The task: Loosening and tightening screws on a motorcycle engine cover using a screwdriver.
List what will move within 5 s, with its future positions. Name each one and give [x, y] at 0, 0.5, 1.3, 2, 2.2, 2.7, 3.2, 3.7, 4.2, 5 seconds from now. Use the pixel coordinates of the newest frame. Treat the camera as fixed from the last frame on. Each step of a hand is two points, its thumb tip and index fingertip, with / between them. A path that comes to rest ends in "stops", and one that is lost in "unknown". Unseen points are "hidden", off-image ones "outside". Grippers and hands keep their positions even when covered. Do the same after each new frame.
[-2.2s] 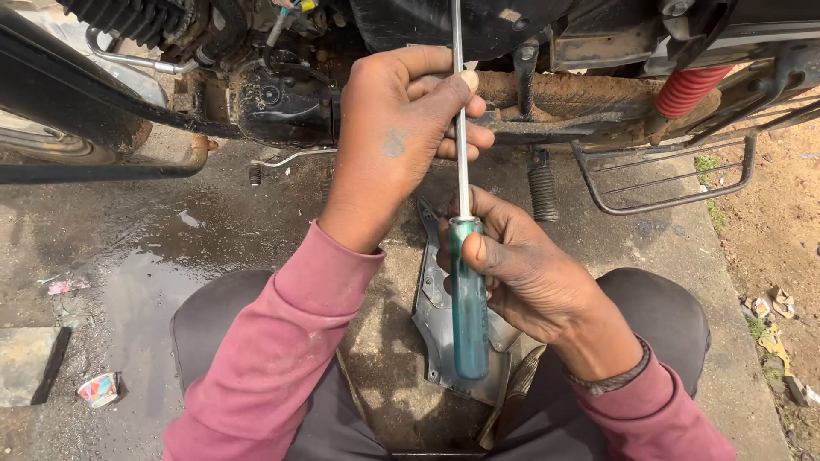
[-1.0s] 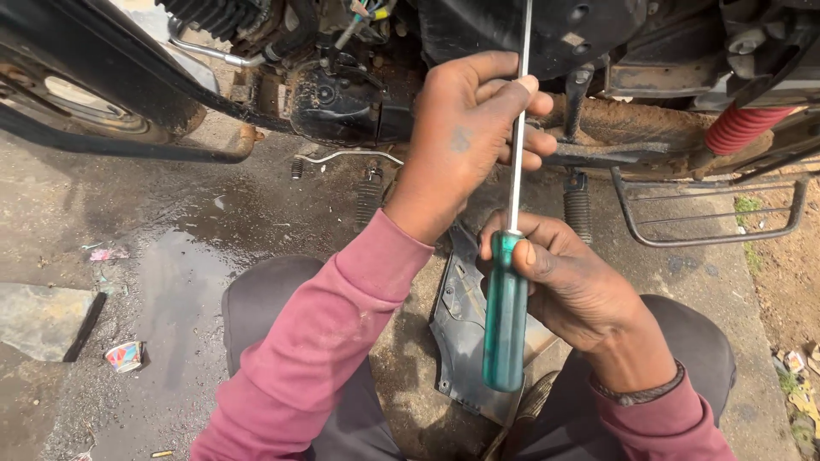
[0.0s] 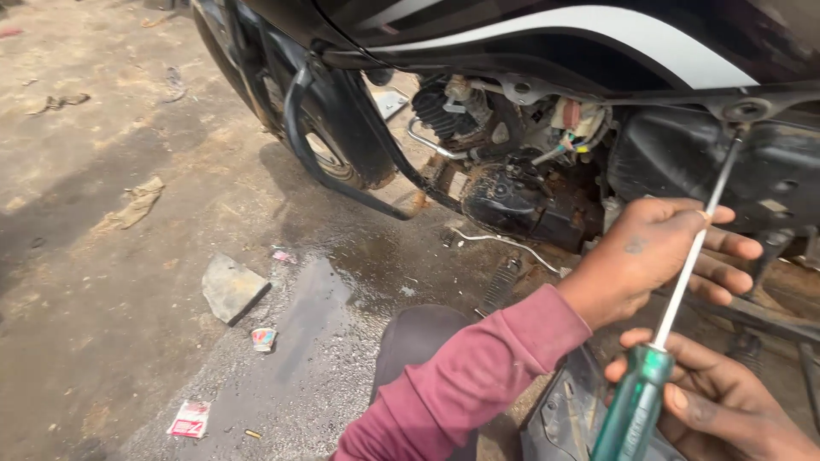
long screwdriver with green handle: [665, 328] [660, 335] [673, 346] [636, 360] [636, 347] [659, 358] [681, 358] [658, 344] [684, 359] [630, 335]
left hand: [706, 208]/[728, 212] [719, 224]/[737, 226] [712, 223]/[728, 199] [726, 205]/[721, 160] [739, 200]/[736, 152] [748, 208]/[738, 195] [739, 210]/[749, 207] [724, 211]/[740, 216] [746, 231]/[744, 234] [729, 217]/[738, 231]
right hand: [665, 384]/[630, 336] [680, 370]/[626, 341] [696, 361]/[640, 338] [658, 342]/[625, 343] [652, 336]/[622, 334] [670, 343]/[648, 342] [704, 336]/[673, 336] [686, 360]/[626, 329] [710, 392]/[674, 381] [636, 356]/[604, 327]

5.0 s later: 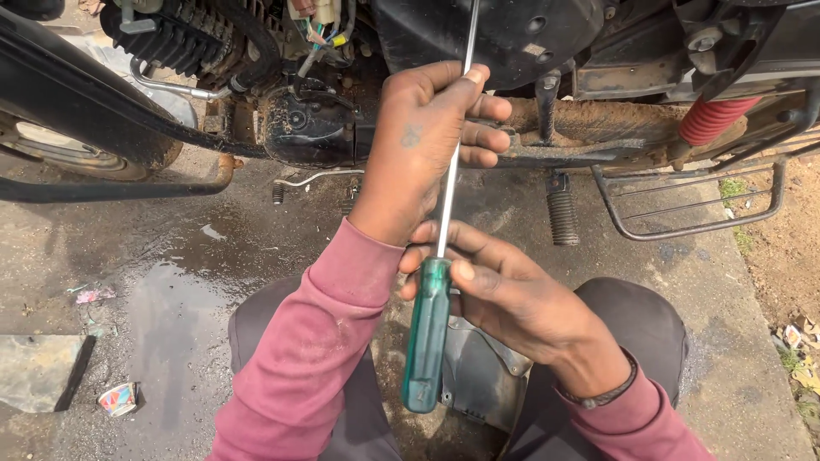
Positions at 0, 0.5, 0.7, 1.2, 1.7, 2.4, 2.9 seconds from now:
long screwdriver with green handle: [443, 237] [467, 236] [464, 240] [470, 243] [471, 246] [480, 241] [482, 263]
left hand: [481, 66]/[497, 78] [488, 60]/[495, 63] [484, 60]/[496, 66] [501, 67]/[501, 76] [473, 50]/[502, 57] [495, 79]/[506, 84] [510, 94]/[514, 105]
right hand: [447, 264]/[422, 238] [461, 287]/[457, 272] [473, 255]/[432, 247] [446, 283]/[440, 263] [494, 323]/[446, 287] [516, 305]/[460, 257] [513, 333]/[452, 296]

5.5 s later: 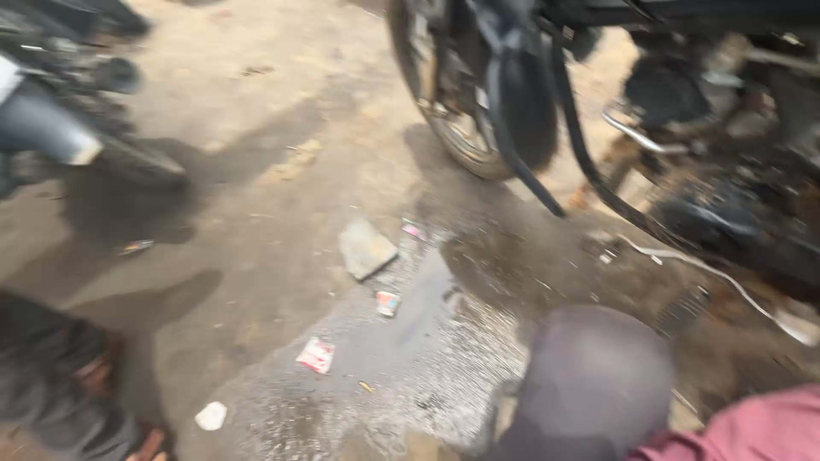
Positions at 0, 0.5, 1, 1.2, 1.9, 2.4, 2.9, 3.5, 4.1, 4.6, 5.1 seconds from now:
long screwdriver with green handle: hidden hidden hidden outside outside outside outside [745, 269] [767, 289] [787, 294] [802, 292]

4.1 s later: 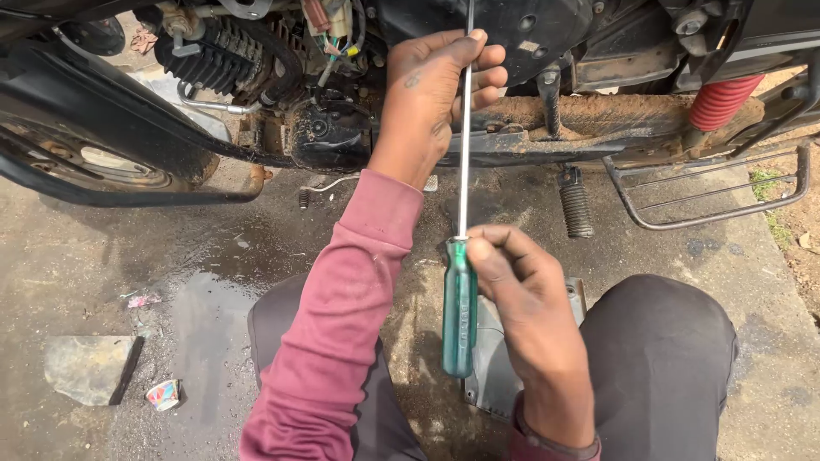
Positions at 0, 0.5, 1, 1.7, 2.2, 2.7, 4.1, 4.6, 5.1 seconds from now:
long screwdriver with green handle: [463, 216] [473, 216] [476, 213] [460, 227] [454, 228] [437, 229] [415, 256] [438, 245] [440, 244]
left hand: [480, 35]/[487, 43] [480, 26]/[493, 37] [477, 20]/[483, 32] [464, 14]/[472, 23] [460, 12]/[476, 28] [455, 10]/[476, 28] [416, 82]/[433, 80] [441, 70]/[459, 67] [450, 62]/[465, 62]
right hand: [467, 250]/[463, 244] [480, 248]/[473, 247] [513, 259]/[442, 224] [486, 285]/[437, 248] [478, 293]/[430, 253] [471, 280]/[418, 243] outside unknown

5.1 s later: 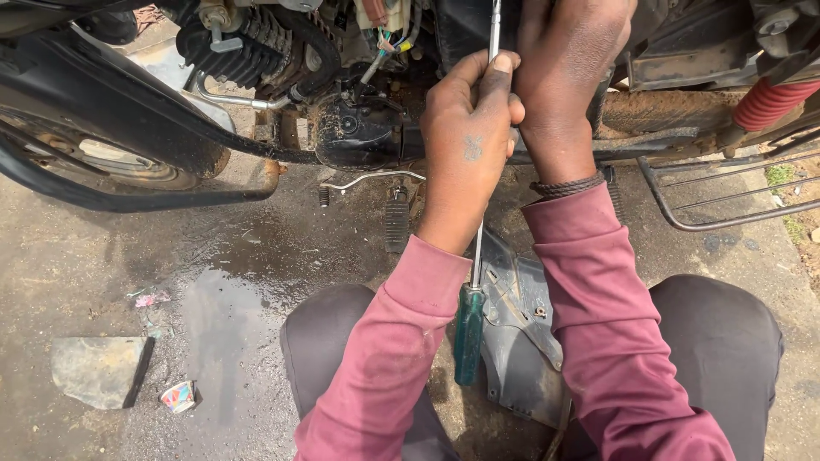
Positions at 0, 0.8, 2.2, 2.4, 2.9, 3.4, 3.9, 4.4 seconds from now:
long screwdriver with green handle: [478, 251] [514, 232] [523, 245] [514, 245] [515, 239] [512, 239] [527, 245] [514, 250]
left hand: [504, 57]/[517, 57] [529, 37]/[548, 16] [529, 29]/[542, 37] [548, 33]/[550, 47] [524, 28]/[529, 15] [524, 33]/[535, 43] [528, 26]/[537, 36] [523, 39]/[536, 48]
right hand: outside [514, 222]/[486, 215] [530, 201]/[512, 208] [530, 194]/[518, 209] [520, 197]/[488, 207] [525, 194]/[485, 201] [545, 194]/[518, 202] [531, 208]/[507, 207]

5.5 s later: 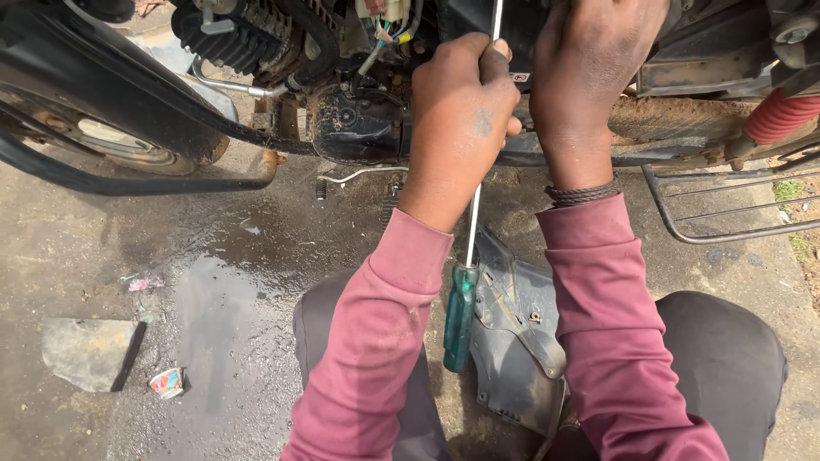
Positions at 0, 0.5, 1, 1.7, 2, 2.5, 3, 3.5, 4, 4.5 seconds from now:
long screwdriver with green handle: [473, 230] [474, 228] [476, 230] [519, 239] [525, 241] [537, 256] [551, 256] [544, 256] [496, 248] [554, 256]
left hand: [504, 43]/[513, 77] [515, 46]/[516, 73] [520, 51]/[518, 71] [559, 52]/outside [555, 38]/outside [560, 25]/[574, 40] [568, 37]/[575, 42] [531, 26]/[562, 23] [544, 39]/[556, 48] [547, 31]/[550, 35]

